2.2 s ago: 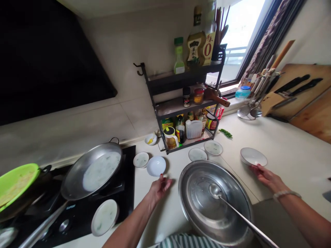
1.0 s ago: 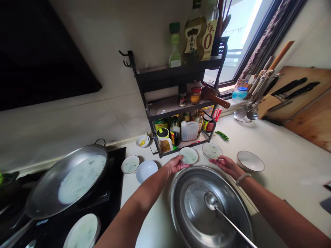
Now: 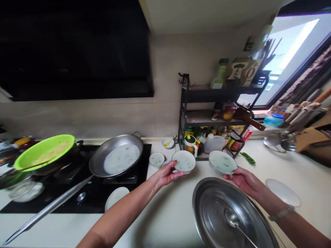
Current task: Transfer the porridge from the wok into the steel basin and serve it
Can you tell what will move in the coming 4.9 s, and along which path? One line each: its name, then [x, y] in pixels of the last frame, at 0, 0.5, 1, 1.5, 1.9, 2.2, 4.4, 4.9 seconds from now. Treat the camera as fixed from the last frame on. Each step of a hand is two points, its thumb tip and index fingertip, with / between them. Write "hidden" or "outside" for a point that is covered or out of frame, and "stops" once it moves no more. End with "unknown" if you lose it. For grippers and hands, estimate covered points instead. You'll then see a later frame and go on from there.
small white bowl: [184, 162] [121, 161] [100, 160] [96, 148] [101, 148] [106, 148] [226, 167] [224, 168]
small white bowl: [223, 163] [154, 153] [132, 150] [130, 141] [124, 142] [126, 141] hidden [246, 169]
left hand: [177, 161]/[178, 161] [115, 161]/[117, 161] [97, 155]/[95, 158] [100, 153]/[96, 146] [104, 159]/[108, 145] [104, 157]/[111, 145] [227, 161]/[224, 162] [134, 214]/[143, 218]
right hand: [230, 171]/[227, 164] [162, 159]/[160, 153] [135, 150]/[138, 146] [130, 147]/[130, 138] [130, 150]/[122, 140] [130, 149]/[123, 138] unknown

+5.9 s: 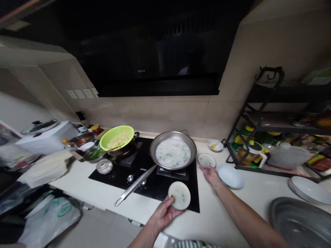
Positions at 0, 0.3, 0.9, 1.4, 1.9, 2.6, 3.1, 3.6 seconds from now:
small white bowl: [179, 196] [179, 196] [175, 185] [165, 155] [160, 142] [168, 141] [167, 142] [162, 145]
small white bowl: [206, 161] [206, 164] [215, 160] [196, 148] [192, 141] [185, 137] [184, 138] [191, 140]
left hand: [174, 196]/[174, 193] [174, 196]/[174, 194] [169, 184]/[171, 183] [160, 150]/[161, 152] [165, 146]/[159, 140] [170, 150]/[172, 138] [170, 149]/[171, 138] [162, 139]/[159, 141]
right hand: [204, 168]/[207, 164] [205, 171]/[208, 168] [222, 169]/[222, 163] [201, 153]/[201, 148] [193, 145]/[195, 136] [189, 147]/[183, 135] [189, 149]/[182, 136] [194, 142]/[196, 138]

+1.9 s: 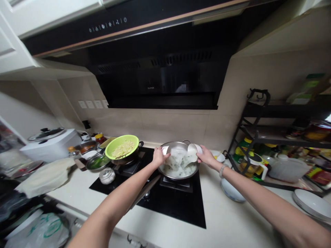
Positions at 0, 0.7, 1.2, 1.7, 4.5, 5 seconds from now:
small white bowl: [165, 151] [173, 150] [173, 150] [167, 153] outside outside
small white bowl: [194, 151] [187, 147] [186, 148] [194, 150] outside outside
pale blue bowl: [232, 191] [232, 191] [232, 191] [232, 191] hidden [214, 181]
steel basin: [317, 227] [317, 227] [317, 227] [317, 227] [317, 227] outside
left hand: [169, 154]/[164, 149] [175, 159]/[177, 147] [175, 158]/[175, 147] [167, 148]/[164, 150] unknown
right hand: [196, 154]/[198, 146] [193, 156]/[187, 144] [193, 158]/[186, 146] [197, 152]/[199, 147] unknown

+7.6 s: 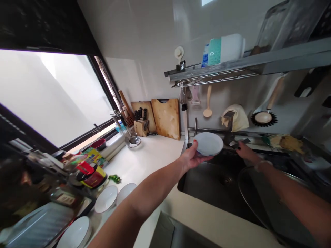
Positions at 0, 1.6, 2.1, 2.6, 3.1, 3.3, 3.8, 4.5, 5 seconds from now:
pale blue bowl: [208, 145] hidden outside outside outside stops

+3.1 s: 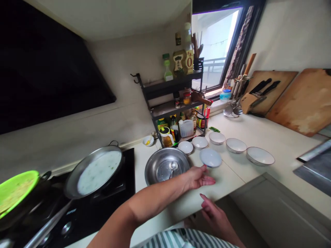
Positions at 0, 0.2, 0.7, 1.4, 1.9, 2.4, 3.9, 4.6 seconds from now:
steel basin: [167, 168] [167, 168] [167, 168] [167, 168] [151, 174] [135, 181] [127, 186] [127, 186]
steel ladle: [172, 173] [172, 173] [172, 173] [174, 174] [156, 178] [151, 190] [137, 156] [138, 154]
left hand: [204, 166]/[210, 173] [167, 191]/[176, 198] outside [121, 202]/[125, 203] [134, 191]/[135, 194] [115, 210]/[120, 210] [119, 192]/[120, 194] [126, 198]/[125, 200]
right hand: [203, 209]/[197, 196] [177, 221]/[169, 208] [161, 201]/[159, 191] [168, 175]/[170, 174] [146, 182]/[147, 182] [137, 204]/[141, 199] [118, 162]/[122, 160] [121, 160]/[125, 157]

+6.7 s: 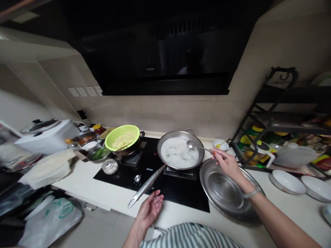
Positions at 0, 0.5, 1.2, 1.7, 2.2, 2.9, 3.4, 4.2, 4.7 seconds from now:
steel ladle: [205, 149] [205, 157] [210, 159] [236, 171] [248, 200] [199, 160] [203, 163] [232, 174] [243, 208]
left hand: [156, 193]/[159, 190] [157, 192]/[160, 190] [160, 192]/[162, 191] [161, 190]/[164, 190] [163, 191]/[166, 191] [150, 196]/[154, 194] [150, 194]/[154, 190] [153, 193]/[157, 191] [156, 194]/[160, 192]
right hand: [214, 153]/[210, 151] [213, 155]/[211, 155] [223, 158]/[223, 158] [254, 173]/[252, 173] [256, 214]/[250, 206] [204, 163]/[203, 161] [215, 164]/[216, 164] [250, 182]/[252, 180] [252, 223]/[246, 214]

